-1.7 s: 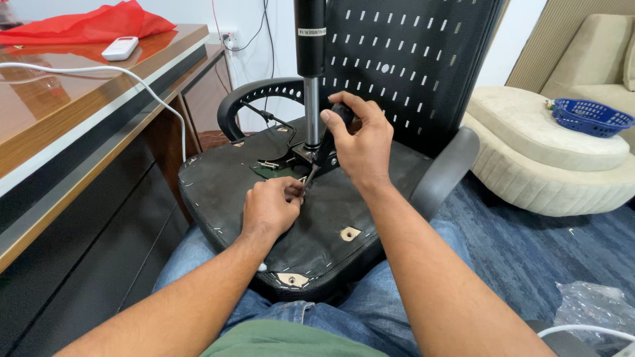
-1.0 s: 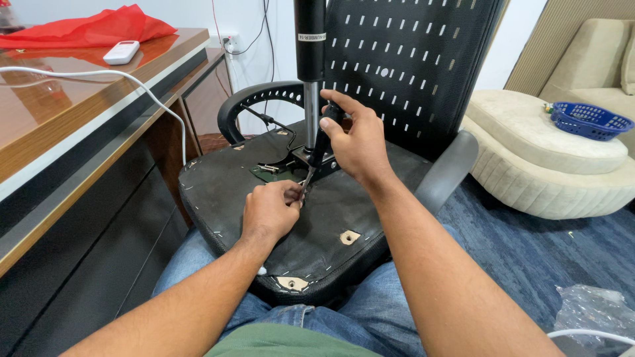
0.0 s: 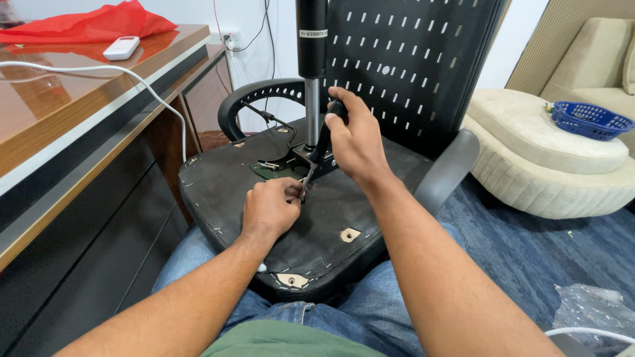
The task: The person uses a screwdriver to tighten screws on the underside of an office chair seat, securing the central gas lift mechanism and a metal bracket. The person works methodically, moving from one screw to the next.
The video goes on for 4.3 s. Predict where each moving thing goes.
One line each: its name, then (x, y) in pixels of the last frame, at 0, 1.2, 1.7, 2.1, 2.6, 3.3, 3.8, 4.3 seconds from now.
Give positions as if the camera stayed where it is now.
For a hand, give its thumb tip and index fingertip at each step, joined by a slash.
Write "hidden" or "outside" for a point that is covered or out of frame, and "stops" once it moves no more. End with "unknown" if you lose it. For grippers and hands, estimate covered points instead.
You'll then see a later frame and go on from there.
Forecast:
right hand: (329, 113)/(331, 85) (330, 114)/(326, 86) (324, 120)/(323, 96) (321, 120)/(331, 103) (313, 119)/(334, 105) (330, 117)/(329, 97) (324, 112)/(333, 100) (321, 121)/(328, 96)

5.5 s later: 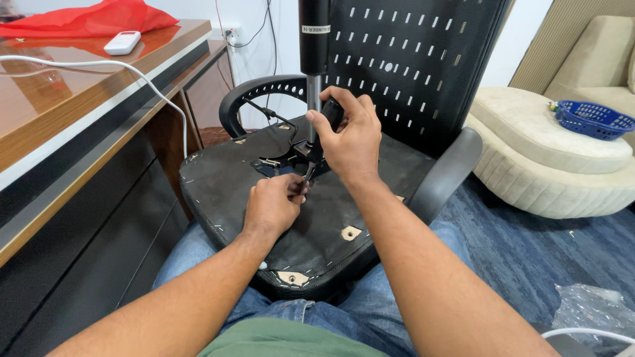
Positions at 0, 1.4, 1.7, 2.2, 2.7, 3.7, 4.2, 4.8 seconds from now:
black-handled screwdriver: (319, 146) (321, 142) (321, 143) (322, 142) (323, 147) (337, 145) (383, 181) (390, 201)
silver screw: (303, 195) (302, 195) (303, 195) (302, 195) (301, 197) (358, 201) stops
left hand: (298, 195)/(304, 184) (293, 195)/(303, 183) (295, 194)/(303, 183) (293, 194)/(301, 182) (289, 196)/(302, 183) (283, 197)/(299, 181) (280, 190)/(293, 177) (258, 167)/(267, 152)
right hand: (309, 115)/(322, 99) (329, 106)/(320, 84) (323, 113)/(322, 98) (332, 109)/(338, 78) (318, 118)/(334, 97) (345, 111)/(361, 93) (377, 116)/(392, 106) (380, 157)/(393, 143)

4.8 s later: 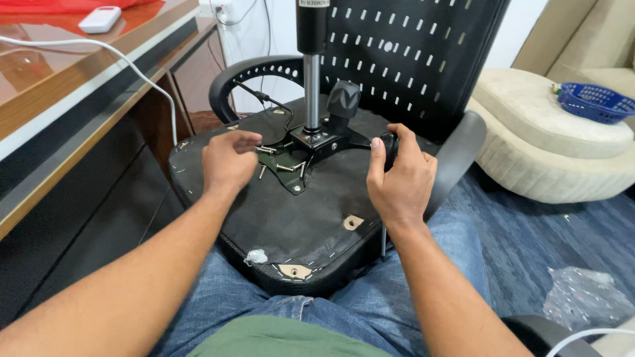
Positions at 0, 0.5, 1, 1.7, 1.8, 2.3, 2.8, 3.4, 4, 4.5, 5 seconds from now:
black-handled screwdriver: (386, 188) (417, 180) (423, 173) (439, 156) (441, 150) (448, 150) (452, 163) (453, 173) (446, 176) (429, 186) (427, 185)
black office chair: (313, 142) (321, 145) (319, 146) (326, 151) (328, 149) (331, 149) (331, 148) (329, 145) (327, 140) stops
left hand: (246, 153)/(256, 137) (236, 154)/(236, 140) (246, 163)/(246, 147) (243, 170)/(242, 157) (240, 170)/(238, 157) (214, 150)/(197, 160) (212, 148)/(192, 151) (210, 145)/(187, 151) (214, 154)/(179, 150) (218, 157)/(176, 148) (221, 164)/(181, 151)
right hand: (376, 142)/(390, 127) (407, 138)/(417, 126) (413, 128)/(422, 119) (429, 117)/(436, 109) (433, 113)/(438, 101) (436, 114)/(447, 107) (436, 119)/(449, 122) (433, 137)/(441, 137) (435, 131)/(445, 133) (436, 140)/(443, 151) (436, 139)/(433, 147)

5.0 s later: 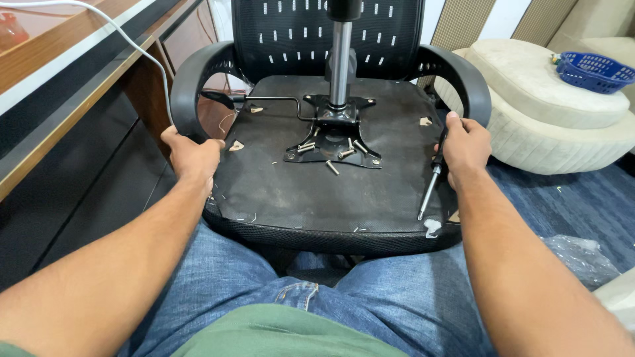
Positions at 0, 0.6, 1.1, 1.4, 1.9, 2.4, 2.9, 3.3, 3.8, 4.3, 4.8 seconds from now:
black-handled screwdriver: (439, 164) (437, 162) (434, 166) (431, 167) (431, 168) (430, 169) (435, 168) (404, 174) (382, 177) (375, 181) (375, 183)
silver screw: (316, 132) (316, 132) hidden hidden hidden (353, 154) (298, 143) (290, 153) stops
left hand: (222, 142)/(179, 128) (244, 139)/(212, 115) (324, 146)/(318, 133) (333, 146)/(319, 141) (338, 150)/(336, 149) (342, 151)/(349, 150) (296, 135)/(294, 135) (289, 146)/(285, 146) (291, 144)/(287, 149) (294, 150)/(292, 151) (288, 144)/(286, 145)
right hand: (451, 114)/(447, 124) (448, 114)/(445, 127) (448, 119)/(448, 133) (445, 120)/(447, 132) (443, 122)/(447, 134) (441, 125)/(451, 132) (450, 122)/(453, 128) (402, 129)/(407, 131) (369, 127)/(374, 123) (359, 134)/(359, 130) (357, 136)/(357, 135)

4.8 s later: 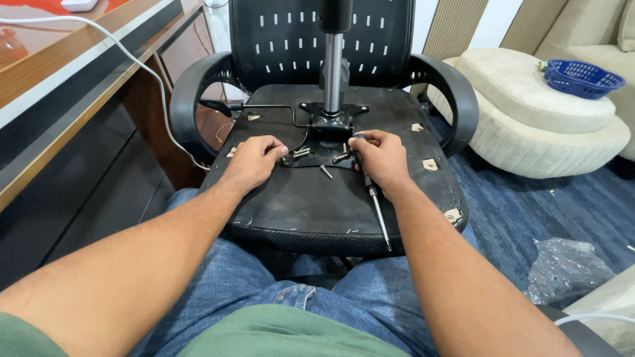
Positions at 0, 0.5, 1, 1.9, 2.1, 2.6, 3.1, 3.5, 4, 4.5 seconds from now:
black-handled screwdriver: (370, 186) (370, 185) (380, 181) stops
left hand: (285, 150)/(283, 150) (284, 151)/(282, 151) (283, 145)/(283, 148) (290, 166)/(284, 149) (291, 167)/(285, 149) (279, 151)/(284, 141) (286, 158)/(289, 151) (284, 157)/(285, 150) (283, 158)/(287, 154) (283, 162)/(285, 158)
right hand: (351, 141)/(352, 140) (351, 142)/(352, 141) (382, 131)/(373, 124) (398, 128)/(386, 123) stops

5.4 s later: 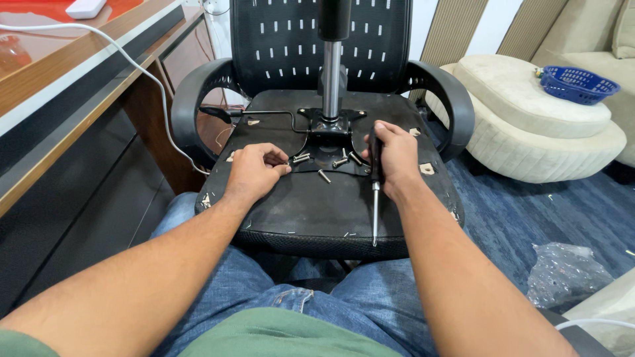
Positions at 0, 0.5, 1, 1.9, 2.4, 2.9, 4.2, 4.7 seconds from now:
black-handled screwdriver: (376, 181) (344, 148) (297, 94) (285, 103) (279, 110) (256, 96) (277, 95) (285, 104)
left hand: (289, 169)/(287, 159) (289, 175)/(287, 153) (292, 174)/(289, 160) (291, 179)/(284, 164) (288, 182)/(284, 174) (294, 176)/(285, 175) (290, 172)/(289, 170) (288, 176)/(288, 172)
right hand: (378, 124)/(371, 122) (329, 95)/(328, 97) (289, 40)/(294, 45) (271, 71)/(274, 70) (261, 87)/(262, 69) (247, 93)/(242, 57) (269, 76)/(260, 54) (268, 84)/(265, 59)

